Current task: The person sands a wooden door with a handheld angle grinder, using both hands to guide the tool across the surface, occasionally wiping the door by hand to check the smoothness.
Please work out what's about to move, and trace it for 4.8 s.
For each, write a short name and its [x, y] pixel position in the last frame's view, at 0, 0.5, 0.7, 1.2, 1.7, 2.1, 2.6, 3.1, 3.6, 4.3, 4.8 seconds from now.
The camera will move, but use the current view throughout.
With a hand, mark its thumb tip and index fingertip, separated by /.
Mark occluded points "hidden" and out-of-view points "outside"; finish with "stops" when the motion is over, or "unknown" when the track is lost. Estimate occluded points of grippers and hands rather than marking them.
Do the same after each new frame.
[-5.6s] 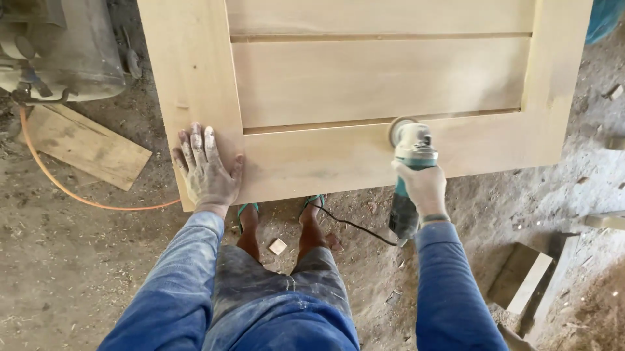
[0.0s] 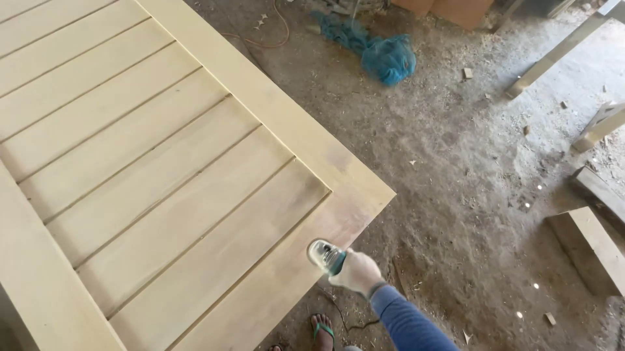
teal and silver corded angle grinder: [340, 265] [372, 228] [381, 224] [341, 225] [335, 217] [369, 188] [368, 189] [364, 191] [343, 206] [379, 177] [338, 205]
right hand: [334, 278]/[345, 266] [359, 235]/[371, 232] [368, 218]/[380, 225] [328, 233]/[341, 225] [325, 229]/[340, 215] [359, 194]/[369, 188] [355, 193]/[365, 190] [354, 197]/[366, 191] [333, 214]/[343, 205] [368, 182]/[379, 179] [327, 211]/[339, 206]

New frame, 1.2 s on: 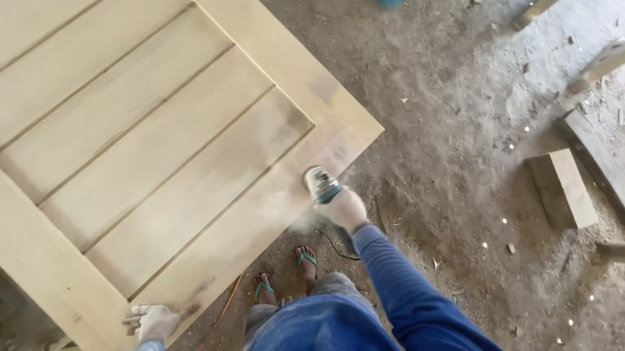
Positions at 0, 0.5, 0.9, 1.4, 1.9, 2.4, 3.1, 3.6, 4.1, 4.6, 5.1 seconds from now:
teal and silver corded angle grinder: [333, 199] [327, 191] [365, 160] [363, 161] [360, 163] [336, 179] [376, 149] [331, 177] [324, 190] [372, 145] [288, 212]
left hand: [198, 305]/[134, 307] [198, 297]/[134, 300] [197, 293]/[132, 296] [198, 294]/[133, 295] [198, 296]/[135, 296] [203, 297]/[142, 296] [207, 284]/[144, 284] [207, 281]/[148, 278] [211, 280]/[153, 275] [209, 276]/[149, 276] [207, 276]/[154, 265]
right hand: [318, 208]/[333, 199] [316, 203]/[332, 188] [353, 166]/[365, 160] [350, 165]/[361, 161] [349, 169]/[362, 163] [325, 187]/[336, 178] [364, 153]/[377, 151] [318, 183]/[331, 178] [316, 200]/[333, 187] [357, 143]/[367, 143] [277, 223]/[293, 210]

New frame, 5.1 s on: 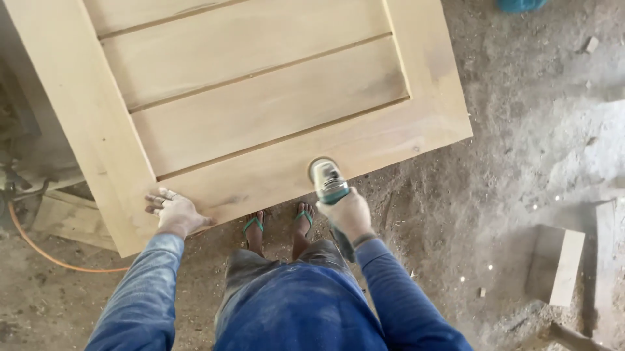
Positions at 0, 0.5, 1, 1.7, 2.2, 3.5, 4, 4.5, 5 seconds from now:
teal and silver corded angle grinder: [335, 198] [326, 186] [437, 169] [312, 184] [385, 165] [386, 158] [331, 174] [409, 162] [462, 137]
left hand: [215, 222]/[162, 188] [214, 219]/[167, 185] [223, 216]/[166, 187] [221, 215]/[165, 185] [225, 218]/[169, 189] [415, 214]/[376, 182] [372, 191]/[334, 186] [446, 195]/[408, 181] [474, 180]/[443, 154]
right hand: [321, 205]/[339, 197] [315, 199]/[336, 185] [422, 169]/[435, 168] [305, 195]/[323, 180] [371, 178]/[387, 167] [371, 159]/[389, 157] [322, 185]/[341, 169] [396, 169]/[410, 163] [447, 138]/[450, 139]

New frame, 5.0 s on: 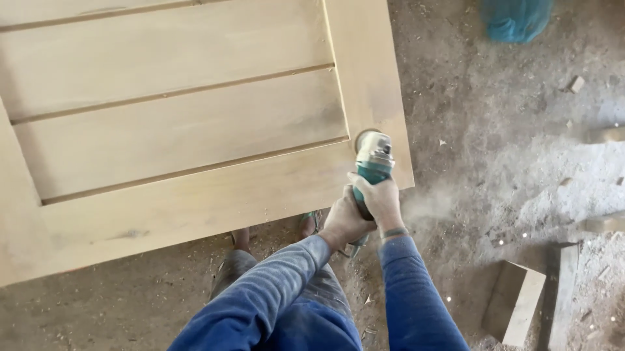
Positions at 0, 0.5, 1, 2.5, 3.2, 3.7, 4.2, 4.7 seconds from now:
teal and silver corded angle grinder: [372, 175] [309, 175] [226, 187] [346, 185] [329, 180] [257, 198] [313, 177] [387, 161]
left hand: [380, 224]/[354, 191] [331, 221]/[303, 198] [249, 228]/[221, 206] [364, 230]/[339, 208] [349, 225]/[317, 198] [301, 233]/[267, 214] [355, 201]/[324, 188] [408, 206]/[374, 183]
right hand: [353, 177]/[361, 175] [290, 184]/[307, 173] [207, 200]/[229, 186] [331, 192]/[342, 184] [314, 185]/[324, 176] [244, 212]/[263, 196] [300, 188]/[321, 173] [375, 163]/[381, 161]

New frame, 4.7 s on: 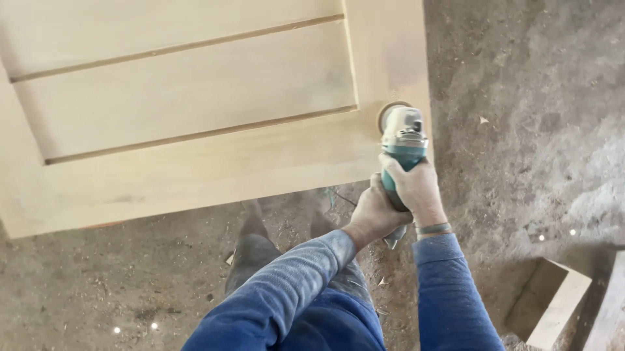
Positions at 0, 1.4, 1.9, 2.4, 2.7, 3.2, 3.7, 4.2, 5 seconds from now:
teal and silver corded angle grinder: [402, 159] [98, 214] [262, 202] [378, 185] [376, 193] [237, 215] [335, 189] [376, 180] [75, 226]
left hand: [418, 215]/[385, 182] [142, 229]/[127, 216] [291, 249]/[265, 219] [395, 245]/[363, 208] [385, 255]/[361, 215] [288, 254]/[262, 227] [370, 230]/[341, 202] [375, 242]/[353, 203] [108, 262]/[103, 243]
right hand: [386, 160]/[396, 158] [75, 237]/[109, 206] [243, 215]/[274, 199] [360, 190]/[372, 188] [368, 191]/[372, 189] [223, 228]/[254, 212] [315, 198]/[336, 189] [356, 175]/[366, 174] [58, 245]/[87, 222]

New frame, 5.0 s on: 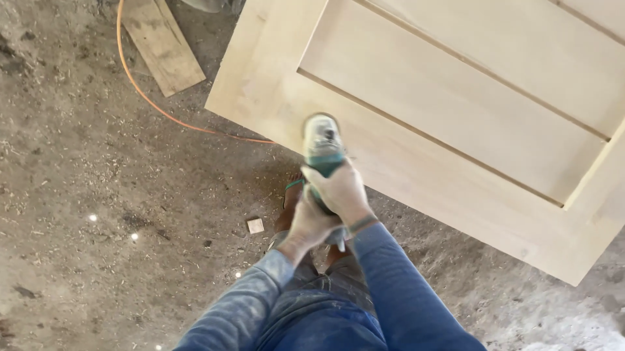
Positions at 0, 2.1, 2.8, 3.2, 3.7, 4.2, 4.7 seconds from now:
teal and silver corded angle grinder: [325, 165] hidden [587, 347] outside outside [441, 217] [472, 159]
left hand: [352, 217]/[326, 190] [494, 311]/[501, 275] [479, 214]/[459, 185] [487, 204]/[464, 185] [456, 231]/[428, 214] [344, 280]/[316, 294] [393, 250]/[359, 257]

